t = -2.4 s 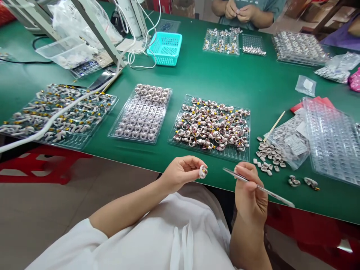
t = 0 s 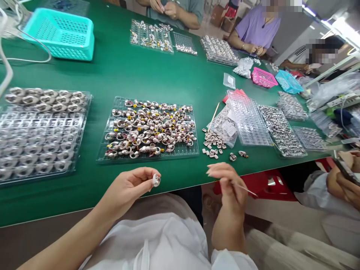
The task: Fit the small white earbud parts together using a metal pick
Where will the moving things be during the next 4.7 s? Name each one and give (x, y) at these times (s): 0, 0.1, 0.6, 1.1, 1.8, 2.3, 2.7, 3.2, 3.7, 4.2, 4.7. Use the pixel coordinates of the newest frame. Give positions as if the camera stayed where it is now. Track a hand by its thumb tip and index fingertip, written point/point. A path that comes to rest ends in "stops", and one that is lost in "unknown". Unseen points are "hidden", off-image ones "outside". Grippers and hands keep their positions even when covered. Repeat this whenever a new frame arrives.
thin metal pick: hidden hidden hidden (217, 159) (166, 176) (171, 174) (169, 177) (170, 179) (170, 174) (168, 172) (170, 175)
white ear-clip earbud: (156, 180) (154, 179) (158, 178) (151, 178) (145, 178) (147, 179) (147, 182) (150, 183) (151, 183) (153, 181) (156, 182)
small white earbud cap: hidden hidden hidden (209, 154) (156, 174) (154, 180) (152, 181) hidden hidden hidden hidden
left hand: (158, 180)/(159, 180) (158, 178)/(159, 179) (162, 179)/(162, 178) (154, 178)/(155, 176) (148, 177)/(149, 173) (148, 178)/(149, 175) (149, 180)/(151, 177) (149, 181)/(153, 176) (148, 181)/(154, 174) (146, 181)/(156, 172) (150, 184)/(158, 173)

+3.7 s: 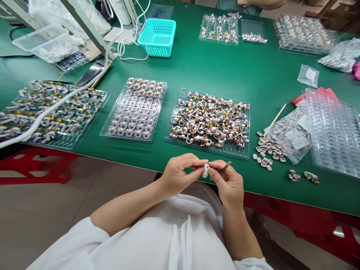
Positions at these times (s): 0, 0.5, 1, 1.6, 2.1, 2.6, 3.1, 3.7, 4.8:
thin metal pick: (224, 169) (222, 167) (223, 170) (216, 174) (213, 178) (212, 185) (221, 175) (225, 185) hidden
white ear-clip earbud: (206, 170) (207, 170) (210, 172) (204, 174) (201, 177) (200, 183) (213, 182) (209, 183) (206, 173)
left hand: (204, 168)/(211, 164) (203, 167)/(213, 162) (206, 172)/(214, 164) (202, 173)/(207, 168) (204, 174)/(204, 164) (204, 181)/(204, 171) (210, 199)/(213, 162) (210, 193)/(217, 169) (205, 168)/(203, 169)
right hand: (210, 170)/(208, 165) (210, 169)/(207, 163) (211, 172)/(209, 163) (206, 174)/(204, 169) (206, 180)/(202, 171) (203, 184)/(198, 177) (208, 183)/(203, 174) (205, 184)/(199, 185) (206, 176)/(206, 163)

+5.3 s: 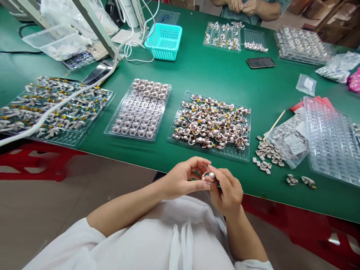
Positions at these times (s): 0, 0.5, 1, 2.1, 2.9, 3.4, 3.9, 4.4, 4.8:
thin metal pick: (218, 184) hidden hidden hidden (224, 147) (230, 158) (224, 169) (223, 167) (222, 171)
white ear-clip earbud: (209, 177) (205, 181) (202, 180) (138, 93) hidden hidden hidden hidden hidden
white ear-clip earbud with exposed circuit: hidden hidden hidden hidden (219, 146) (220, 159) (212, 171) (211, 171) (211, 177)
left hand: (211, 186)/(211, 165) (206, 185)/(212, 173) (205, 188)/(208, 168) (137, 95)/(142, 95) (206, 160)/(212, 158) (206, 162)/(210, 153) (210, 174)/(213, 167) (210, 172)/(209, 167) (209, 178)/(211, 169)
right hand: (210, 180)/(208, 168) (206, 185)/(203, 174) (206, 183)/(201, 171) (211, 178)/(207, 170) (225, 148)/(222, 144) (226, 158)/(225, 156) (220, 175)/(220, 170) (217, 175)/(216, 167) (218, 177)/(216, 173)

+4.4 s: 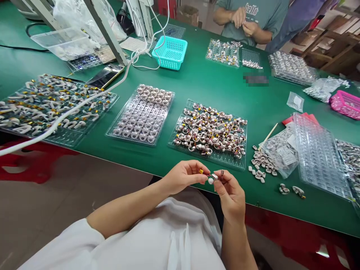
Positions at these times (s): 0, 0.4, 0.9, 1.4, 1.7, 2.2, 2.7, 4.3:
thin metal pick: (222, 174) (221, 178) (217, 178) (218, 178) (214, 183) (216, 184) (292, 217) (257, 198)
white ear-clip earbud with exposed circuit: (210, 178) (211, 183) (209, 178) (206, 174) (207, 176) (206, 176) (217, 181) (219, 181)
left hand: (211, 179)/(209, 174) (209, 184)/(211, 176) (207, 182)/(211, 179) (206, 180)/(206, 171) (207, 177)/(208, 173) (206, 177)/(206, 174) (218, 180)/(216, 181) (222, 180)/(220, 179)
right hand: (216, 182)/(216, 174) (217, 183)/(215, 180) (208, 180)/(209, 177) (212, 178)/(209, 174) (204, 183)/(207, 173) (207, 181)/(208, 174) (252, 185)/(251, 183) (248, 177)/(246, 173)

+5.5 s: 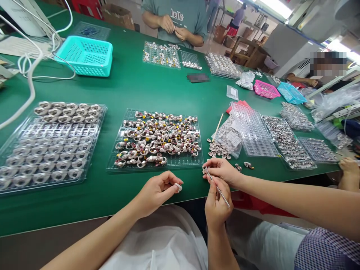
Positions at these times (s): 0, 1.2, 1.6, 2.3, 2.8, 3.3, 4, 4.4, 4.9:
thin metal pick: (218, 188) (205, 208) (213, 180) (238, 203) (222, 193) (222, 192) (224, 193) (224, 193) (225, 196)
white ear-clip earbud with exposed circuit: (178, 187) (158, 190) (150, 188) (169, 182) stops
left hand: (180, 185)/(179, 187) (158, 187)/(157, 188) (150, 184)/(151, 186) (171, 180)/(170, 180) stops
right hand: (208, 182)/(207, 177) (188, 186)/(187, 185) (201, 177)/(202, 170) (209, 175)/(209, 171) stops

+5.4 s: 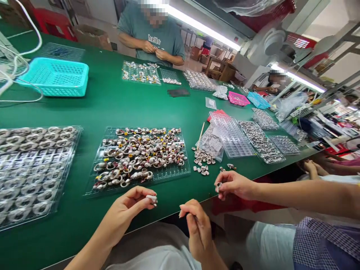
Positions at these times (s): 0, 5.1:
right hand: (187, 210)/(181, 206) (254, 184)/(251, 175)

